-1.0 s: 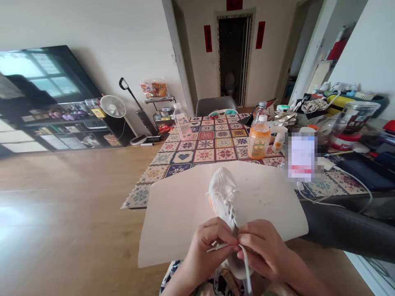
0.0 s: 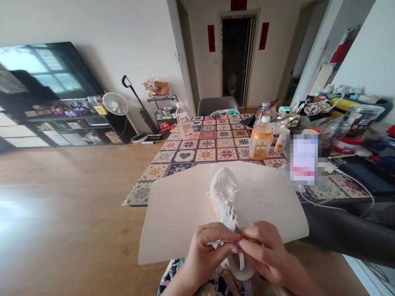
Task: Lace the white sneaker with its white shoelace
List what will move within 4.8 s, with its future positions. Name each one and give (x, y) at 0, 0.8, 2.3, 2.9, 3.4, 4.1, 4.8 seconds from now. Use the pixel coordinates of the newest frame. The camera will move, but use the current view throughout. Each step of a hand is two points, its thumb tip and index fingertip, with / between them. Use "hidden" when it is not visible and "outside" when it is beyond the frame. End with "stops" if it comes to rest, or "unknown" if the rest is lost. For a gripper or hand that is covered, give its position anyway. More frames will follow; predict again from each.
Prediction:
white shoelace: (238, 243) (234, 228) (235, 228) (238, 231) (234, 227) (236, 230) (232, 228)
left hand: (244, 251)/(244, 246) (198, 208)/(196, 216) (236, 236)/(238, 240) (238, 233)/(235, 238) (232, 229)/(235, 233) (234, 229)/(233, 235) (229, 216)/(229, 220)
right hand: (249, 252)/(238, 248) (285, 232)/(283, 236) (239, 228)/(237, 233) (242, 228)/(242, 235) (239, 237)/(230, 225) (238, 235)/(240, 239) (240, 253)/(242, 259)

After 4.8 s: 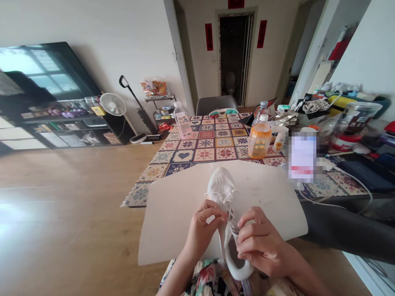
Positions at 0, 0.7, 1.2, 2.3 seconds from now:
white shoelace: (231, 228) (234, 233) (237, 239) (232, 228)
left hand: (228, 215)/(228, 219) (227, 228)/(222, 218) (231, 238)/(232, 233) (152, 277)/(161, 276)
right hand: (239, 253)/(241, 259) (239, 236)/(239, 238) outside (296, 234)/(293, 247)

